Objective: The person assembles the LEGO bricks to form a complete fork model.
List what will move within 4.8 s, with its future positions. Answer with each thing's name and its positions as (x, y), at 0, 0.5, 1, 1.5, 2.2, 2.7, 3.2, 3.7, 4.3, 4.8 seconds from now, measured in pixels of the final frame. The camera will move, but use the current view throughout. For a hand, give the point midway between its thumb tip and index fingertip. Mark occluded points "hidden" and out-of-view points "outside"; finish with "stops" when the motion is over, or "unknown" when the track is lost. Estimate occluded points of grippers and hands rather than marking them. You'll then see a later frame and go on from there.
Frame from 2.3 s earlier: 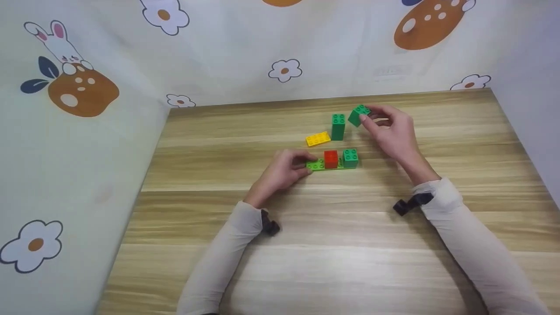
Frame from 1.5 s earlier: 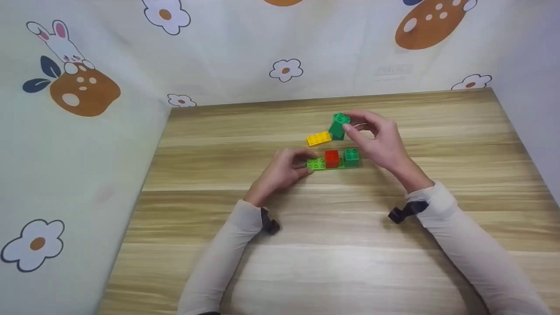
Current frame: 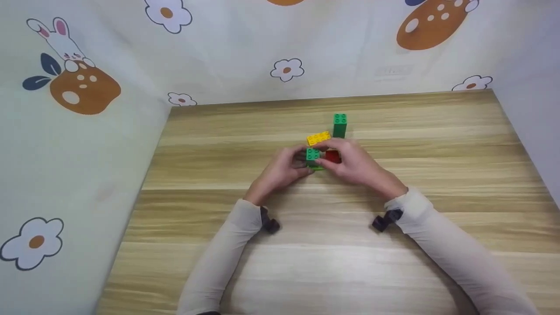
right hand: (310, 158) (309, 159) (310, 159) (309, 159) (309, 159) (310, 160) (309, 160) (313, 157) (341, 162) (343, 164)

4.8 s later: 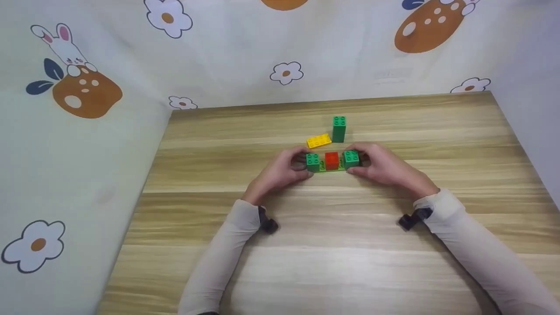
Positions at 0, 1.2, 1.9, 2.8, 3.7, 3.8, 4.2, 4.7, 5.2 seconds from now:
green square LEGO brick: (312, 162) (312, 162) (312, 162) (316, 150) (310, 152) stops
lime LEGO plate with red and green bricks: (333, 164) (332, 163) (331, 163) (337, 152) (331, 155) stops
flat yellow LEGO plate: (318, 141) (319, 140) (317, 143) (328, 164) stops
left hand: (310, 167) (308, 142) (307, 147) (316, 164) (307, 160) stops
right hand: (342, 166) (342, 167) (342, 167) (350, 155) (344, 158) stops

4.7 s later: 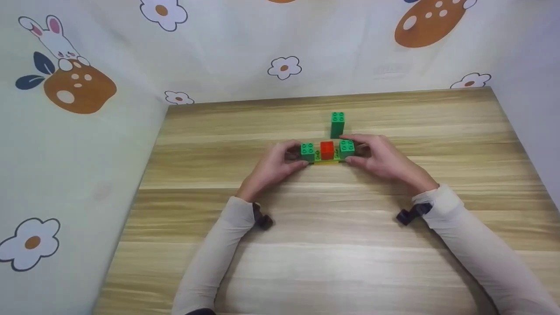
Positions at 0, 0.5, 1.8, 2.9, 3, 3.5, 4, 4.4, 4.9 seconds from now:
tall green LEGO column: (338, 124) (338, 124) (338, 124) (338, 124) (338, 124) (337, 125) (324, 125) (313, 128) (314, 130)
left hand: (303, 159) (304, 157) (305, 161) (321, 123) (325, 122) (332, 120) (319, 121) (308, 124) (306, 130)

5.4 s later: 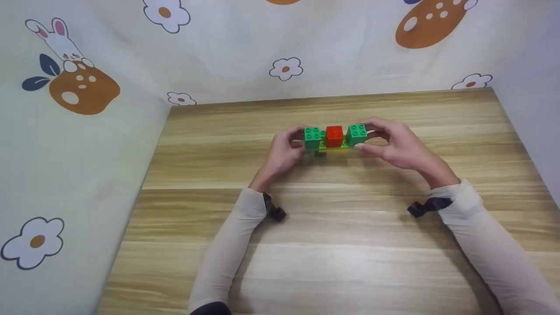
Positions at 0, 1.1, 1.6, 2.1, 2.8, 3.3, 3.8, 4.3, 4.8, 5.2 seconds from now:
tall green LEGO column: (321, 145) (335, 155) stops
left hand: (308, 142) (327, 150) (307, 140) (306, 143) (305, 143) (305, 144) stops

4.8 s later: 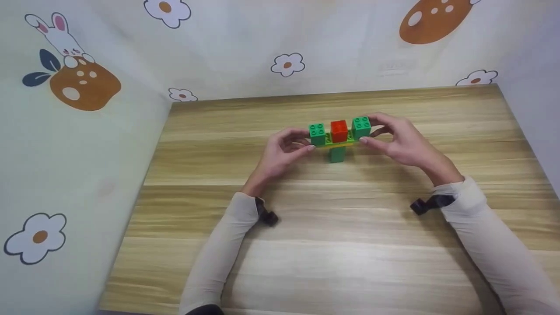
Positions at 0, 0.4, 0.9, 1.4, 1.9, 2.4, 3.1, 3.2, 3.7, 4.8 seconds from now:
green square LEGO brick: (318, 134) (318, 135) (318, 135) (317, 134) (317, 132) (316, 132) (318, 128) (317, 125) (318, 122) (318, 130)
left hand: (308, 144) (308, 145) (308, 145) (308, 144) (307, 142) (307, 142) (308, 137) (308, 134) (308, 126) (309, 135)
right hand: (356, 135) (356, 135) (356, 135) (356, 138) (357, 140) (358, 140) (358, 132) (359, 128) (361, 124) (357, 133)

